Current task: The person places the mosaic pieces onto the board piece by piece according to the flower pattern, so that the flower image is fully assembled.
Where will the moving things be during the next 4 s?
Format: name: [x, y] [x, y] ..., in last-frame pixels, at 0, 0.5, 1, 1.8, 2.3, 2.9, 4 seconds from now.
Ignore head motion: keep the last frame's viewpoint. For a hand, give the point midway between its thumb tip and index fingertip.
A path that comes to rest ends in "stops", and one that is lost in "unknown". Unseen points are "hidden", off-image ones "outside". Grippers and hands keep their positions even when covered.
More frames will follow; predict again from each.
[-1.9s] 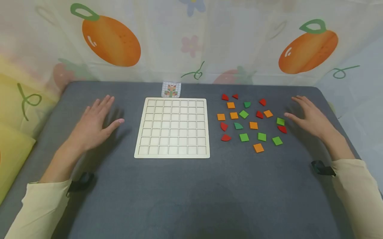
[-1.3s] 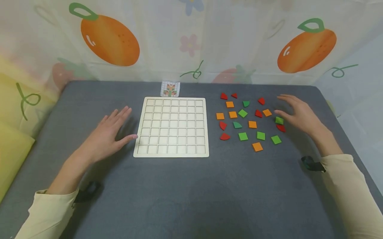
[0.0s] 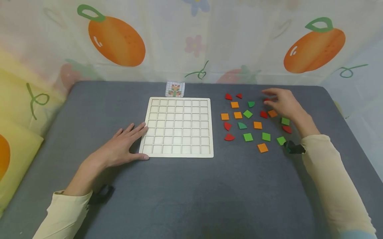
red quarter-circle mosaic piece: [266, 100] [267, 101] [267, 100] [265, 100] [258, 99] [245, 101] [222, 104]
right hand: [259, 99] [262, 100] [261, 101] [260, 101] [255, 99] [243, 101] [218, 101]

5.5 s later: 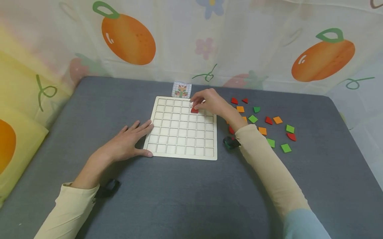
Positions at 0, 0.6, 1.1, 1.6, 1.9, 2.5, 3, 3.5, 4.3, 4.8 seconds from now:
right hand: [189, 106] [188, 109] [189, 109] [200, 106] [215, 104] [238, 100] [242, 101] [242, 101] [244, 99] [235, 100]

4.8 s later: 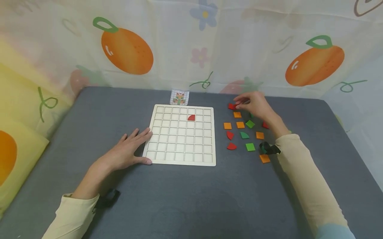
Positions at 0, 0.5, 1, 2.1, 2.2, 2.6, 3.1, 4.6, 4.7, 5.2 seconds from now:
red triangle mosaic piece: [237, 105] [225, 106] [213, 107] [185, 113] [183, 114] stops
right hand: [231, 105] [221, 107] [208, 106] [181, 111] [179, 112] [177, 113] [177, 113] [218, 104] [222, 103] [226, 106]

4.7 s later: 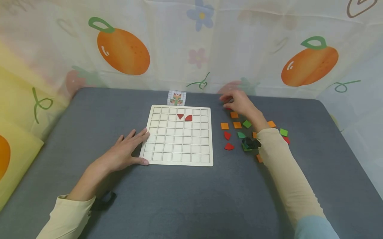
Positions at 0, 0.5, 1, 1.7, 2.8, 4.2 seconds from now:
red quarter-circle mosaic piece: hidden [228, 106] [227, 107] [227, 108] [215, 110] [181, 112]
right hand: [218, 103] [223, 106] [223, 107] [222, 107] [209, 107] [175, 110]

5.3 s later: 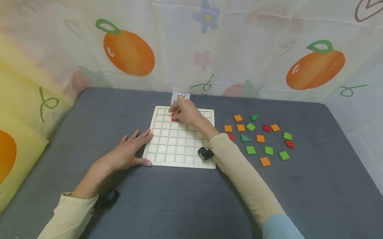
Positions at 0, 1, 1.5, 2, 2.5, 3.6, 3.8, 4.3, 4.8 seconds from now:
orange square mosaic piece: [238, 118] [238, 118] [238, 118] [238, 118] [238, 118] [240, 119] [239, 120] [230, 119] [216, 118]
right hand: [168, 115] [172, 115] [191, 111] [212, 112] [230, 116] [236, 117] [235, 117] [225, 117] [210, 115]

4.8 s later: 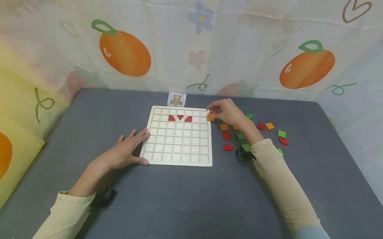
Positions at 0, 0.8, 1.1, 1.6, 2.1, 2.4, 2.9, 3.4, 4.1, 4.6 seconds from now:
orange square mosaic piece: [211, 117] [189, 121] [184, 122] [180, 123] stops
right hand: [206, 114] [184, 117] [178, 119] [175, 119] [174, 121] [174, 122] [175, 122] [191, 118] [216, 123] [219, 128]

